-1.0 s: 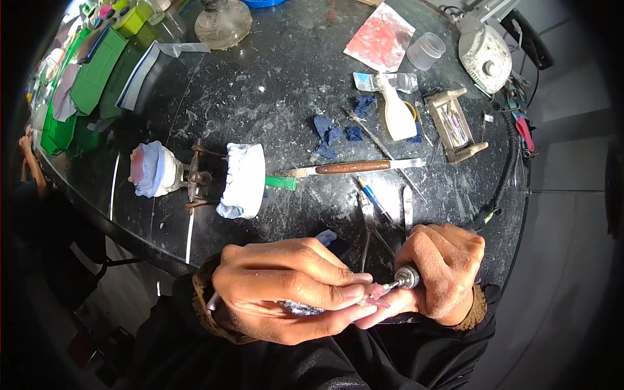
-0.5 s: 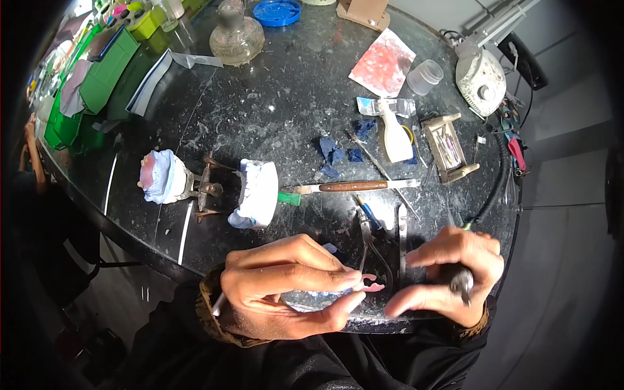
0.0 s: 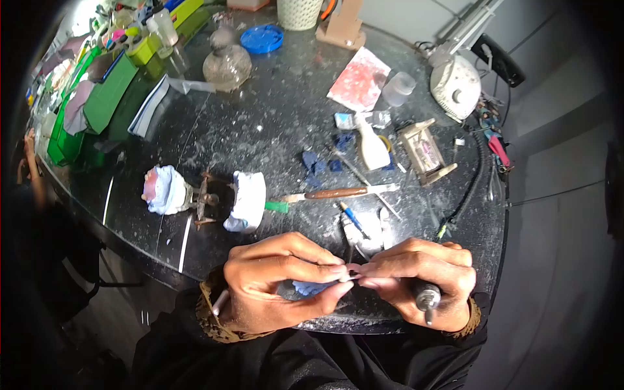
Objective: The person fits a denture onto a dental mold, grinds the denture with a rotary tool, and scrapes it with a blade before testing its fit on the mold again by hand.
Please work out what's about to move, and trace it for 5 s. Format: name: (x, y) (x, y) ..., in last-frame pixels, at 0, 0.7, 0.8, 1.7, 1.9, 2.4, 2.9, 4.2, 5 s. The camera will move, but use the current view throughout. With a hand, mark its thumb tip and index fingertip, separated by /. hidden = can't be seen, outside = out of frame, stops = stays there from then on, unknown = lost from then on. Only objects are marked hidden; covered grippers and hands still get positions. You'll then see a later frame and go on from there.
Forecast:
small pink partial denture: (352, 273) (304, 302) (295, 309) (330, 344) (339, 345) (349, 343) (348, 339) (346, 348) (343, 345)
dark corded rotary tool handpiece: (426, 292) (434, 137) (442, 156) stops
flat steel scalpel blade: (386, 229) (386, 229) (389, 237) (413, 329) (397, 350) (384, 374) (379, 378) (366, 378) (421, 281)
left hand: (341, 284)/(334, 272) (305, 316)/(304, 286) (299, 327)/(300, 278) (313, 362)/(319, 330) (325, 360)/(329, 334) (335, 358)/(349, 336) (335, 352)/(350, 333) (327, 347)/(338, 347) (327, 348)/(350, 331)
right hand: (368, 283)/(371, 276) (433, 157)/(448, 151) (409, 222)/(427, 223) (423, 352)/(417, 344) (392, 368)/(393, 357) outside/(370, 379) (355, 388)/(362, 376) (343, 369)/(353, 375) (408, 313)/(429, 297)

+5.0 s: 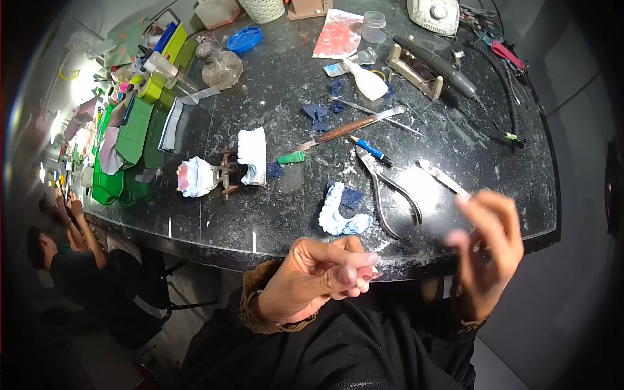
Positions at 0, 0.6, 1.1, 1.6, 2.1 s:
small pink partial denture: (366, 274) (426, 251) (389, 267) (412, 304) (404, 266)
blue horseshoe-shaped dental mold: (336, 216) (336, 216) (338, 221) (324, 268) (345, 255)
left hand: (344, 278)/(373, 256) (348, 261)/(318, 201) (357, 244)/(331, 195) (348, 320)/(319, 229) (303, 242)/(360, 233)
right hand: (450, 231)/(463, 197) (419, 243)/(426, 236) (375, 265)/(388, 249) (398, 312)/(398, 286) (379, 268)/(402, 247)

